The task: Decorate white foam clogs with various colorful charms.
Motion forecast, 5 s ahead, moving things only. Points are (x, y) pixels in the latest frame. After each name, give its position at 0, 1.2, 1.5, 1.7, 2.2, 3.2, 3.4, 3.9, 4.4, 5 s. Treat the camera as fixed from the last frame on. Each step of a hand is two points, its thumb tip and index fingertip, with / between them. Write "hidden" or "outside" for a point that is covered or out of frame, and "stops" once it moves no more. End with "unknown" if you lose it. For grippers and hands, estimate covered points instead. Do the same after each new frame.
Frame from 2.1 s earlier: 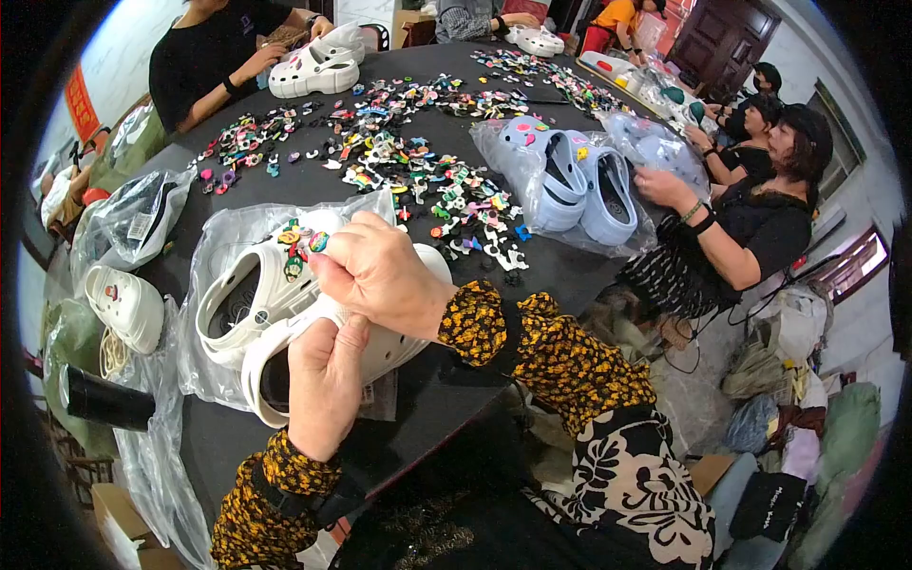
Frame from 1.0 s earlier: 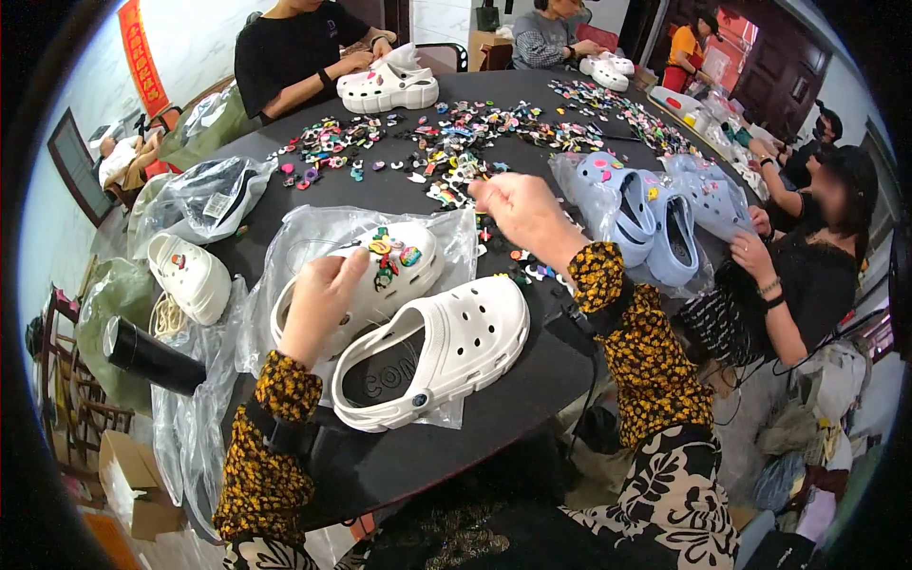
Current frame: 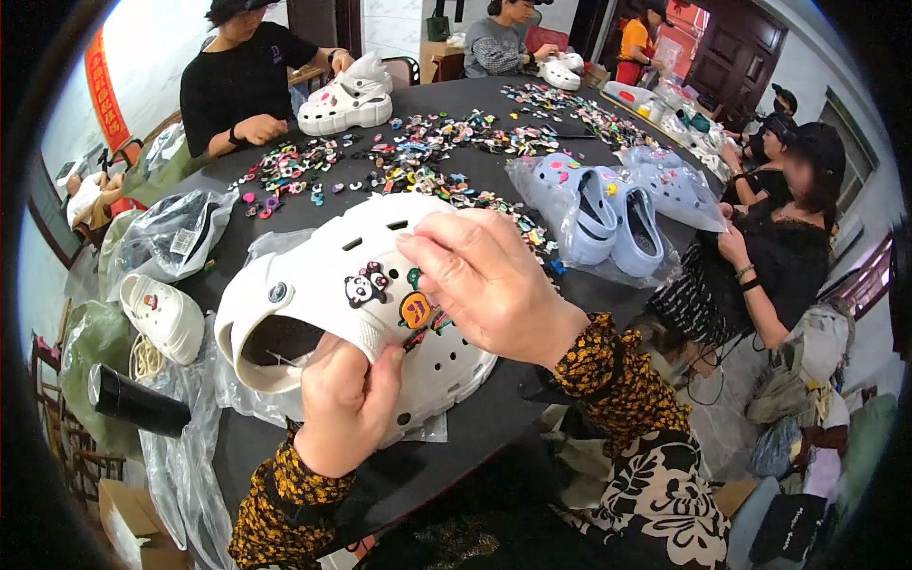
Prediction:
orange speech bubble charm: (415, 309) hidden hidden hidden hidden (364, 286) (369, 282) (373, 284) (386, 287) (393, 304)
panda charm: (366, 285) (362, 296) hidden hidden hidden (328, 270) (328, 273) (329, 274) (340, 276) (344, 289)
left hand: (386, 354)/(391, 333) (378, 347)/(379, 354) (375, 343)/(375, 340) (374, 342)/(376, 341) (358, 326)/(365, 333) (327, 305)/(335, 317) (341, 301)/(349, 313) (350, 304)/(366, 297) (347, 306)/(359, 293) (348, 308)/(355, 281)
right hand: (434, 283)/(413, 241) (376, 306)/(416, 301) (366, 300)/(416, 302) (367, 290)/(415, 296) (358, 297)/(386, 288) (333, 245)/(357, 249) (421, 172)/(449, 195) (406, 233)/(395, 213) (404, 286)/(395, 268) (411, 304)/(402, 292)

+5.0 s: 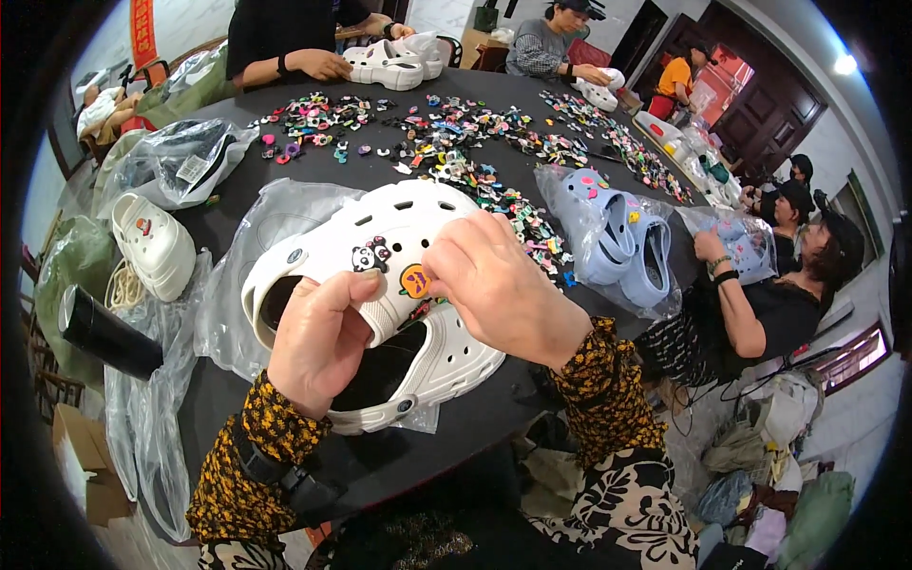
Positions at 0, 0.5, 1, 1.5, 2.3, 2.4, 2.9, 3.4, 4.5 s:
white foam clog with charms: (362, 265) (362, 267) (358, 268) (355, 267) (336, 238) (334, 243) (342, 252) (358, 248) (351, 253)
panda charm: (370, 255) (359, 248) (370, 248) (358, 251) (345, 216) (348, 217) (359, 226) (369, 234) (373, 229)
left hand: (372, 275)/(382, 249) (362, 266)/(376, 250) (371, 267)/(381, 255) (363, 270)/(368, 247) (342, 238)/(348, 251) (338, 240)/(348, 248) (339, 244)/(349, 247) (368, 271)/(375, 276) (374, 254)/(378, 258)
right hand: (438, 286)/(436, 271) (437, 291)/(440, 280) (421, 291)/(408, 261) (412, 307)/(409, 286) (372, 252)/(364, 231) (366, 257)/(358, 235) (364, 267)/(352, 244) (387, 276)/(382, 252) (402, 272)/(392, 260)

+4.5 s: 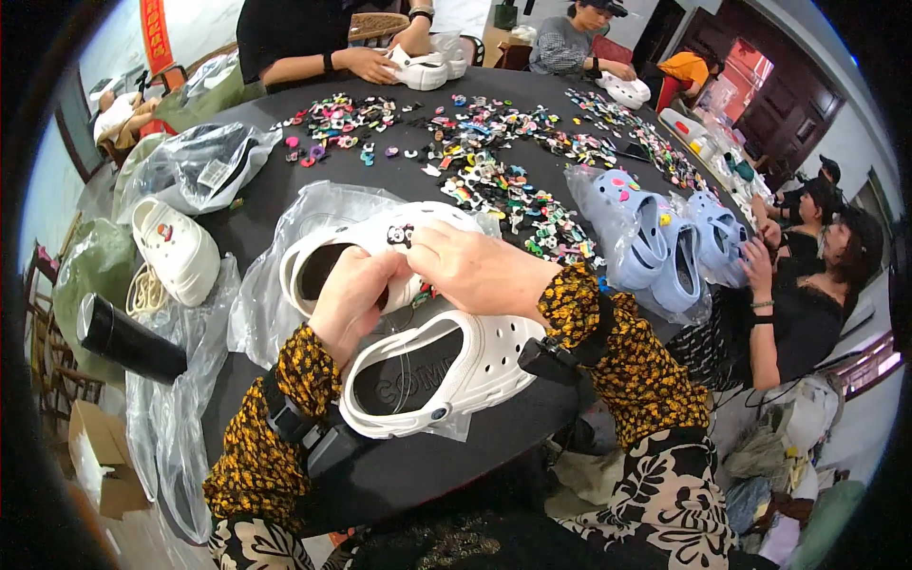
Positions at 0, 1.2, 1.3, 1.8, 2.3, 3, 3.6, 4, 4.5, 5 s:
green cartoon figure charm: (420, 298) (415, 278) (416, 279) (413, 293) (405, 287) (405, 276) (410, 280) (406, 269) (406, 270) (404, 285)
panda charm: (400, 235) (384, 220) (386, 218) (393, 228) (379, 221) (373, 216) (379, 220) (373, 212) (370, 221) hidden
left hand: (402, 260)/(407, 264) (383, 240)/(391, 248) (383, 241)/(394, 244) (386, 252)/(390, 256) (376, 243)/(378, 242) (370, 237)/(380, 235) (377, 245)/(379, 238) (365, 231)/(378, 229) (384, 245)/(386, 259) (384, 244)/(386, 256)
right hand: (431, 279)/(421, 266) (440, 271)/(421, 241) (438, 276)/(421, 246) (433, 289)/(427, 271) (431, 286)/(421, 273) (448, 266)/(435, 242) (450, 266)/(449, 258) (452, 248)/(452, 237) (487, 223)/(487, 211) (409, 287)/(421, 255)

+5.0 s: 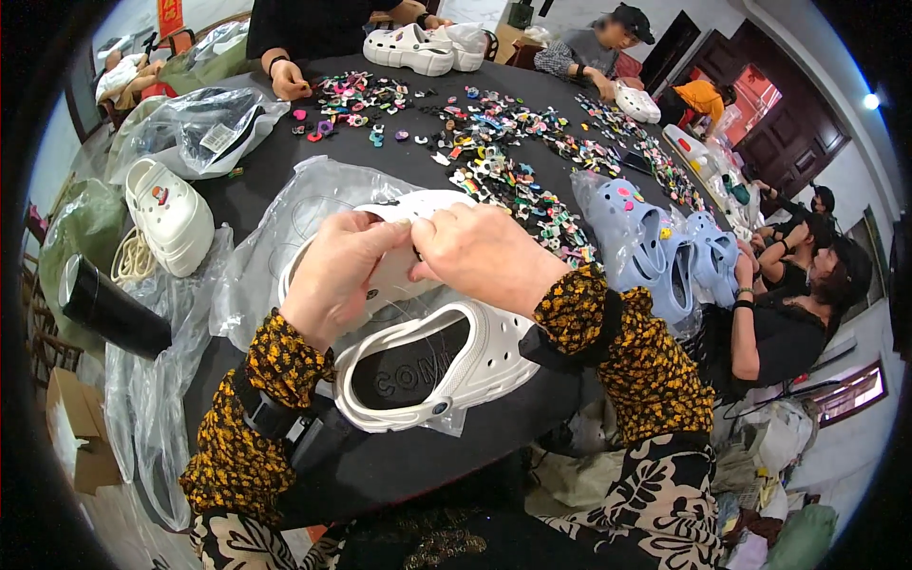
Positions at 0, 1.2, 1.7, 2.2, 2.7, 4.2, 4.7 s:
white foam clog with charms: (382, 251) (388, 265) (392, 265) (402, 248) (393, 237) (411, 221) (411, 222)
green cartoon figure charm: (416, 271) (430, 247) hidden hidden hidden hidden hidden
panda charm: hidden (403, 217) (405, 223) (443, 231) hidden hidden hidden
left hand: (402, 226)/(402, 238) (403, 248)/(410, 245) (402, 226)/(413, 239) (429, 256)/(433, 272) (398, 251)/(401, 262) (382, 232)/(386, 239) (369, 220)/(389, 219)
right hand: (421, 273)/(438, 241) (435, 253)/(445, 248) (501, 216)/(508, 216) (448, 245)/(439, 215) (403, 241)/(424, 222) (394, 231)/(431, 231) (395, 249)/(426, 241)

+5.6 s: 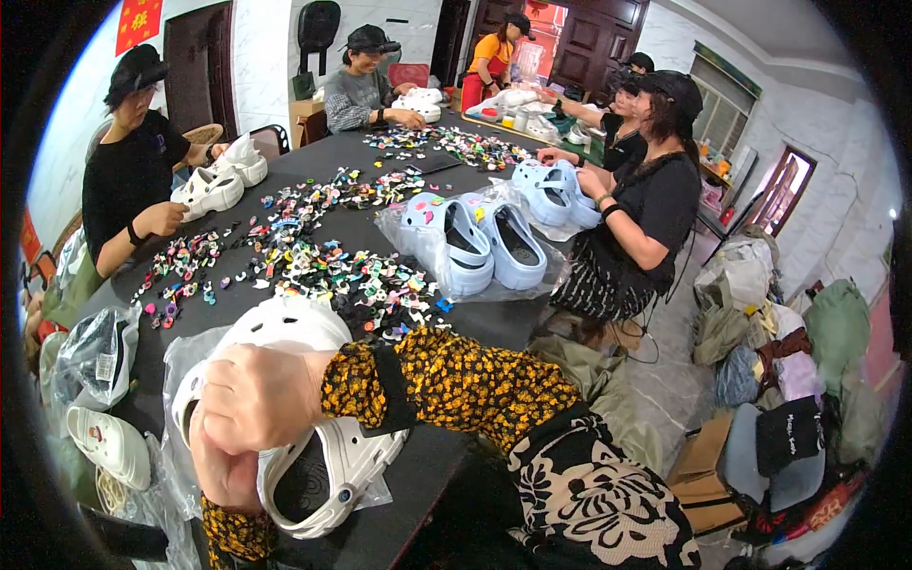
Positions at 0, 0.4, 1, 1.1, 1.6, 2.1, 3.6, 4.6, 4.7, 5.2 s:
plain white foam clog: (333, 459) (333, 459) (333, 459) (333, 459) (333, 459) (332, 435) (329, 460) stops
white foam clog with charms: (264, 363) (254, 379) stops
left hand: (217, 406)/(220, 382) (230, 374)/(244, 364) (217, 387)/(232, 389) (236, 397)/(229, 383) (246, 436)/(236, 413) (330, 490)/(310, 484) (298, 489)/(291, 479) outside/(645, 539) outside/(633, 517) outside/(652, 536)
right hand: (233, 422)/(236, 410) (299, 280)/(326, 288) (355, 308)/(377, 309) (358, 302)/(374, 301) (457, 347)/(469, 356) (461, 368)/(465, 373) (446, 366)/(473, 375) stops

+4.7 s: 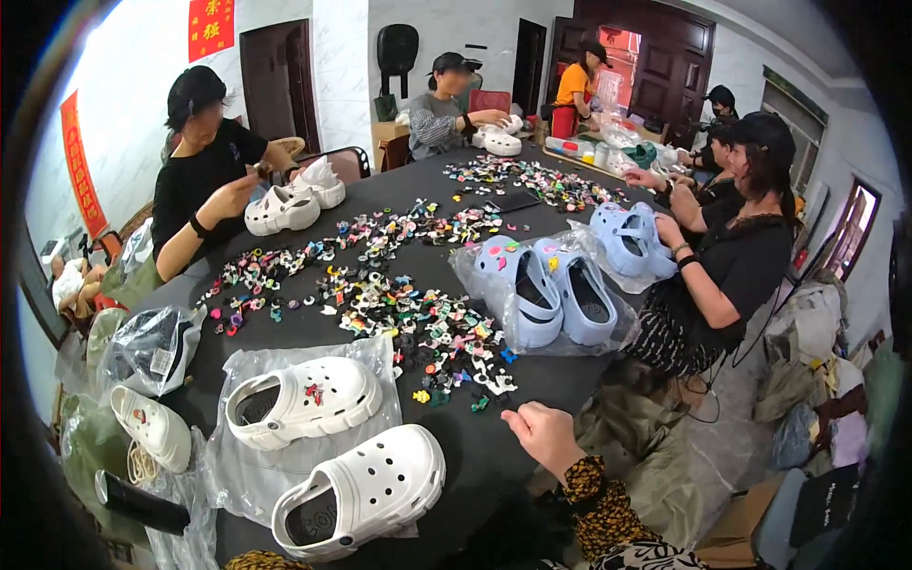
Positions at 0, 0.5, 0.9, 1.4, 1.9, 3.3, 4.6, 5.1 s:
plain white foam clog: (359, 492) (359, 492) (359, 492) (359, 492) (370, 485) (358, 455) stops
small multicolored charm: hidden hidden hidden hidden hidden hidden (489, 385) (459, 394)
left hand: outside outside outside (372, 536)/(384, 523) (313, 500)/(320, 494) (342, 451)/(351, 436) stops
right hand: (503, 416)/(526, 425) (503, 414)/(524, 424) (500, 417)/(525, 426) (498, 416)/(522, 423) (525, 391)/(535, 421) (581, 353)/(559, 375) (497, 384)/(496, 378) (467, 389)/(458, 380)

